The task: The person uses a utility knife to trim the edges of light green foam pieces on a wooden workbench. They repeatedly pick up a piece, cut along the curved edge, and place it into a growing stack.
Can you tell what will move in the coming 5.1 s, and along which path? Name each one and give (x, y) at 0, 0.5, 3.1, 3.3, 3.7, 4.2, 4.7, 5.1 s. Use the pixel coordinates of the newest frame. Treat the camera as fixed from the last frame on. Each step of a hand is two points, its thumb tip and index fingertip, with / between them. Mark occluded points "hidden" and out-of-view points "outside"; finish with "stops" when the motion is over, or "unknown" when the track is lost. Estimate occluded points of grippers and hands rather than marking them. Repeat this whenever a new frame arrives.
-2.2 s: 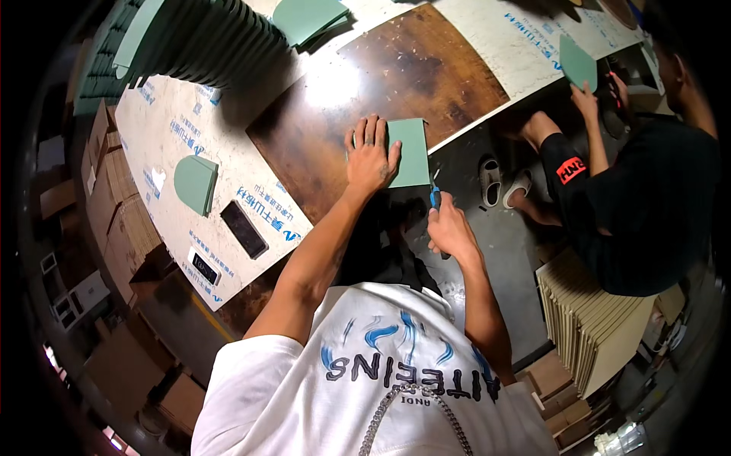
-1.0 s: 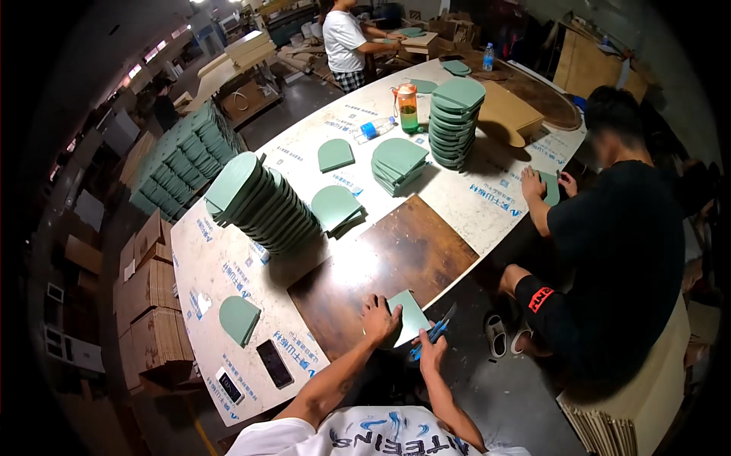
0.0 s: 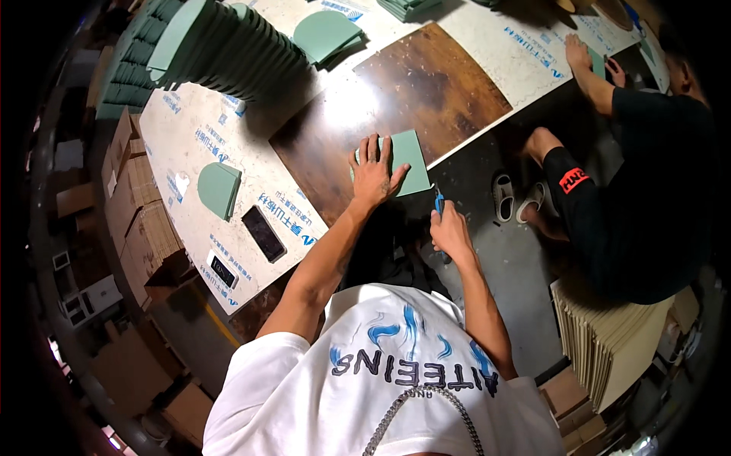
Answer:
blue utility knife: (440, 206) (438, 213) (453, 192) (432, 166) (432, 124) (422, 120) stops
light green arched piece: (395, 164) (395, 168) (407, 167) (386, 160) (409, 150) (406, 145) (413, 138) (412, 140)
right hand: (434, 212)/(441, 214) (434, 217)/(442, 220) (440, 185)/(441, 187) (424, 175)/(429, 173) (417, 134)/(427, 132) (412, 118)/(417, 124) (416, 112)/(422, 119) unknown

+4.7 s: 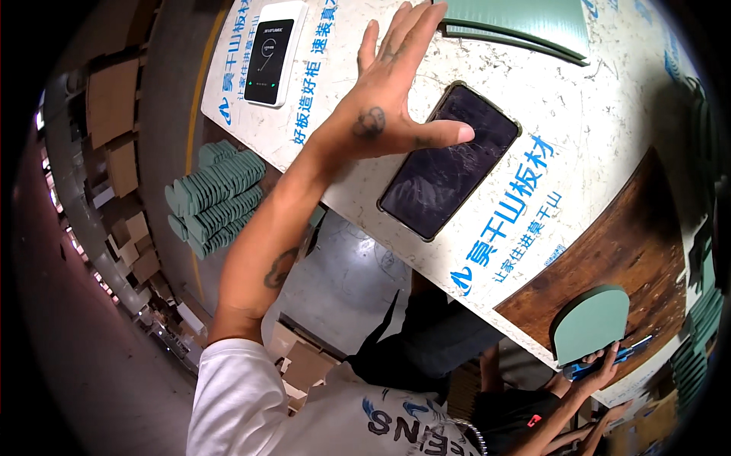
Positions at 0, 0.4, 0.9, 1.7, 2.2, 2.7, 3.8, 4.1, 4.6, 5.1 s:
blue utility knife: (611, 358) (611, 357) (610, 357) (591, 340) (471, 367) (517, 338) (547, 352) (554, 352) (608, 332) (581, 346)
light green arched piece: (591, 324) (589, 323) (588, 323) (582, 288) (578, 305) (571, 299) (614, 296) (613, 299) (614, 300) (605, 297)
left hand: (487, 149)/(426, 13) (482, 150)/(430, 17) (482, 137)/(445, 14) (497, 93)/(478, 30) (577, 319)/(612, 284) (569, 300)/(592, 252) (627, 296)/(649, 269) (626, 296)/(647, 273) (625, 298)/(646, 273) (628, 293)/(640, 260)

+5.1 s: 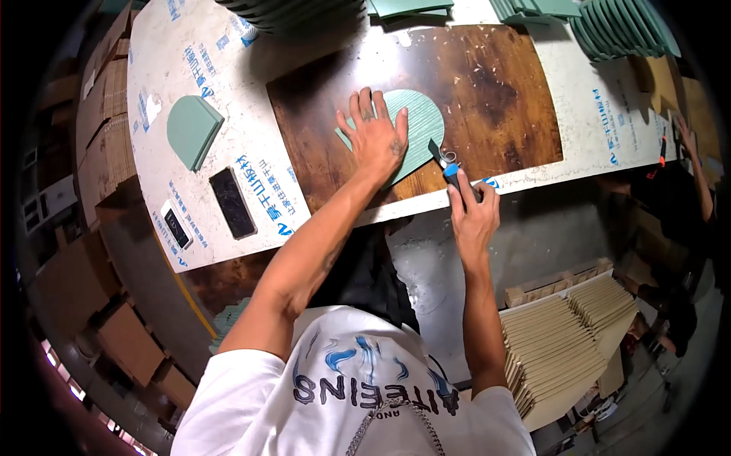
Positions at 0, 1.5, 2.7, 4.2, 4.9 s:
blue utility knife: (451, 172) (465, 166) (518, 148) (444, 200) (455, 172)
light green arched piece: (395, 135) (404, 127) (412, 136) (409, 127) (414, 130)
left hand: (402, 110)/(376, 93) (404, 99)/(393, 82) (421, 108)/(425, 86) (410, 105)/(390, 78) (401, 110)/(393, 87)
right hand: (452, 191)/(460, 171) (470, 179)/(475, 160) (512, 159)/(511, 150) (442, 226)/(457, 206) (457, 190)/(467, 172)

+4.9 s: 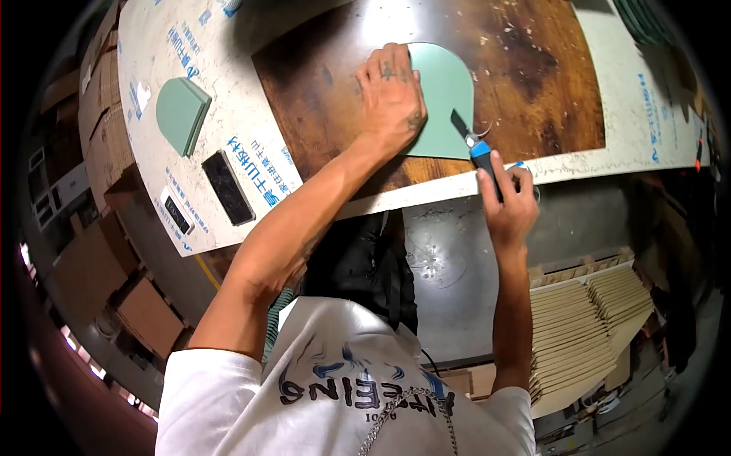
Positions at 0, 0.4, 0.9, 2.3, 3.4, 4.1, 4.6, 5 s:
blue utility knife: (481, 153) (489, 116) (488, 138) (486, 145) (431, 10) (503, 214) (479, 183) (449, 155)
light green arched piece: (432, 100) (430, 103) (412, 105) (410, 93) (413, 91) (460, 160) (388, 123) (382, 121)
left hand: (415, 76)/(405, 48) (435, 79)/(431, 45) (406, 66)/(395, 53) (414, 42)/(399, 29) (399, 62)/(386, 47) (438, 133)/(419, 104) (416, 99)/(418, 75) (435, 146)/(421, 76)
right hand: (482, 174)/(495, 153) (492, 144)/(501, 121) (492, 158)/(503, 135) (491, 163)/(500, 139) (453, 30)/(447, 7) (474, 202)/(480, 207) (469, 195)/(482, 173) (450, 176)/(462, 148)

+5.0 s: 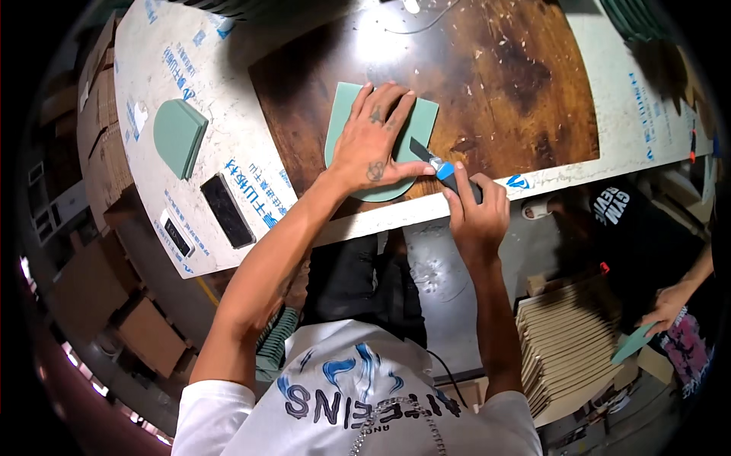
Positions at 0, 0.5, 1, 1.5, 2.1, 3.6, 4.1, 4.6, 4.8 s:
blue utility knife: (445, 172) (453, 154) (452, 146) (455, 129) (469, 207) (453, 147) (450, 151) (444, 140) (441, 139)
light green arched piece: (378, 141) (378, 143) (378, 143) (378, 143) (378, 137) outside outside stops
left hand: (432, 164)/(415, 94) (433, 148)/(415, 94) (434, 139)/(414, 95) (435, 121)/(410, 94) (431, 120)/(441, 103) outside/(347, 14) outside unknown
right hand: (448, 193)/(459, 164) (454, 176)/(464, 146) (454, 168)/(465, 140) (454, 152)/(466, 123) (450, 207)/(463, 203) (429, 139)/(433, 146) (429, 147)/(432, 151) (426, 133)/(429, 149) (428, 134)/(430, 150)

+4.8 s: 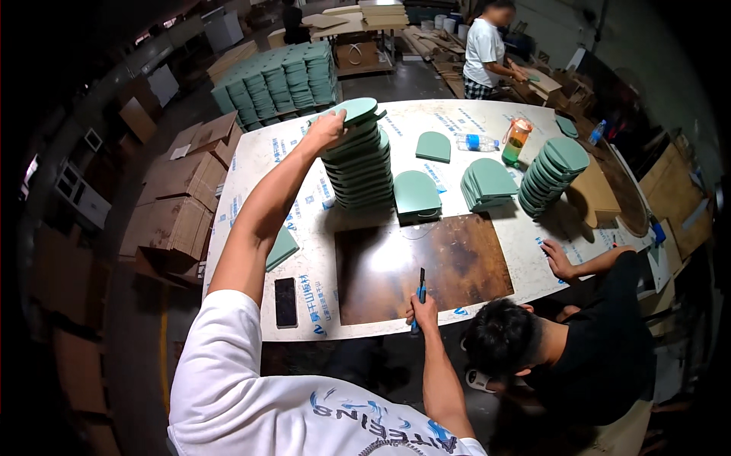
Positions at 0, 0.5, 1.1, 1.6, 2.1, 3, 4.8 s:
blue utility knife: (420, 296) (423, 295) (434, 431) (411, 443) (421, 450) (425, 447) (363, 445)
light green arched piece: (351, 111) (312, 159) (372, 287) (367, 287) (367, 287) (370, 289) (386, 308)
left hand: (350, 129)/(344, 116) (306, 181)/(304, 181) (353, 306)/(346, 311) (347, 325)/(325, 302) (349, 330)/(326, 302) (363, 294)/(352, 275) (381, 332)/(398, 315)
right hand: (414, 293)/(414, 303) (413, 293)/(415, 303) (426, 426)/(427, 430) (408, 436)/(406, 440) (419, 442)/(416, 446) (423, 438)/(420, 444) (360, 434)/(355, 441)

